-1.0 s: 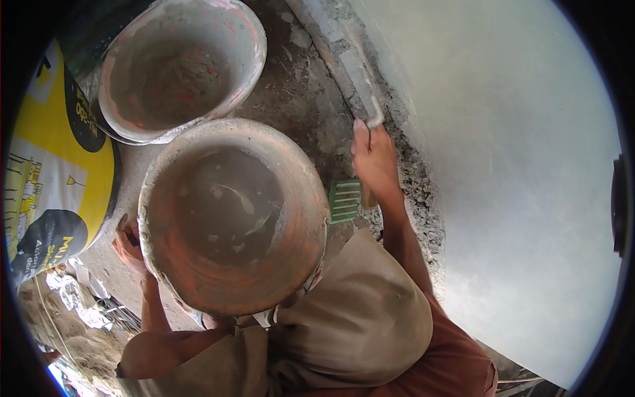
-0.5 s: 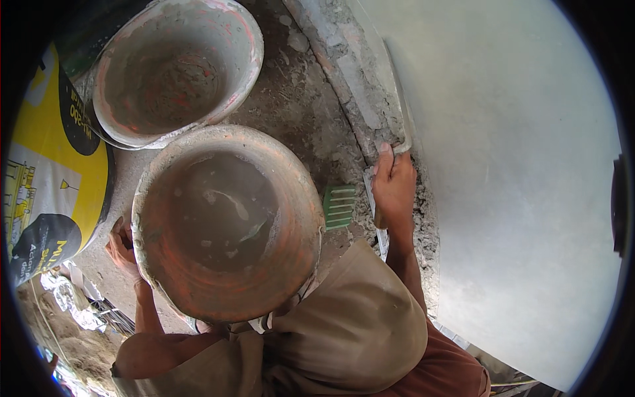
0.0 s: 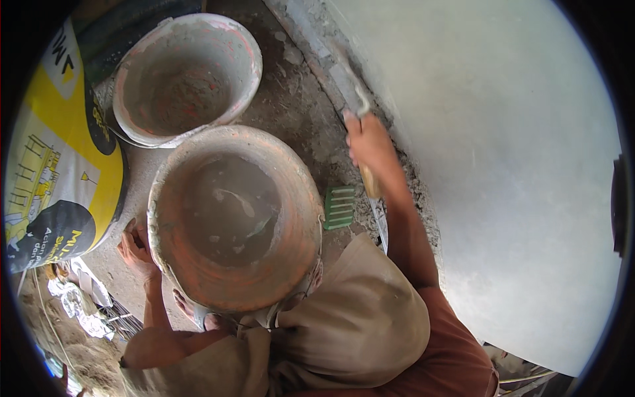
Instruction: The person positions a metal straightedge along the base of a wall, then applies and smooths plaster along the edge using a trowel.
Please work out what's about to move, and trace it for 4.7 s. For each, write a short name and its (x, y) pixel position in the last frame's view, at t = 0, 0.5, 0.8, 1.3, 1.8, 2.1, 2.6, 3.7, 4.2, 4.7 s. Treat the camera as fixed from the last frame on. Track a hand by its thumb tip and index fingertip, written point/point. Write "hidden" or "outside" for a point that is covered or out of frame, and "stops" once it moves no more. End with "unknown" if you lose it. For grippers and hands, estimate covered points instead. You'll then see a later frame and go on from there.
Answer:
metal trowel with wooden handle: (361, 103) (398, 140) (370, 116) (390, 122) (372, 96) (380, 95) (379, 88) (369, 69) (340, 35) (358, 49)
right hand: (353, 114)/(356, 135) (383, 153)/(384, 161) (360, 129)/(363, 143) (372, 134)/(374, 143) (354, 110)/(361, 119) (361, 109)/(371, 116) (363, 99)/(372, 110) (356, 81)/(362, 91) (333, 44)/(338, 61) (344, 61)/(357, 73)

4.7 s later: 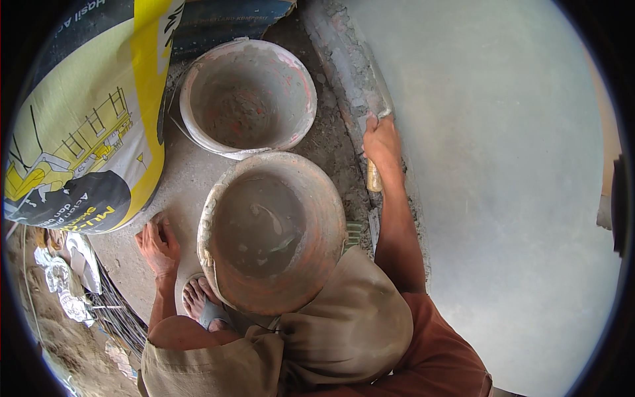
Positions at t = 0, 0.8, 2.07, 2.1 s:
metal trowel with wooden handle: (383, 105) (377, 132) (371, 88) (371, 85)
right hand: (371, 114)/(378, 125) (366, 141)/(374, 145) (360, 97)/(363, 112) (358, 92)/(359, 107)

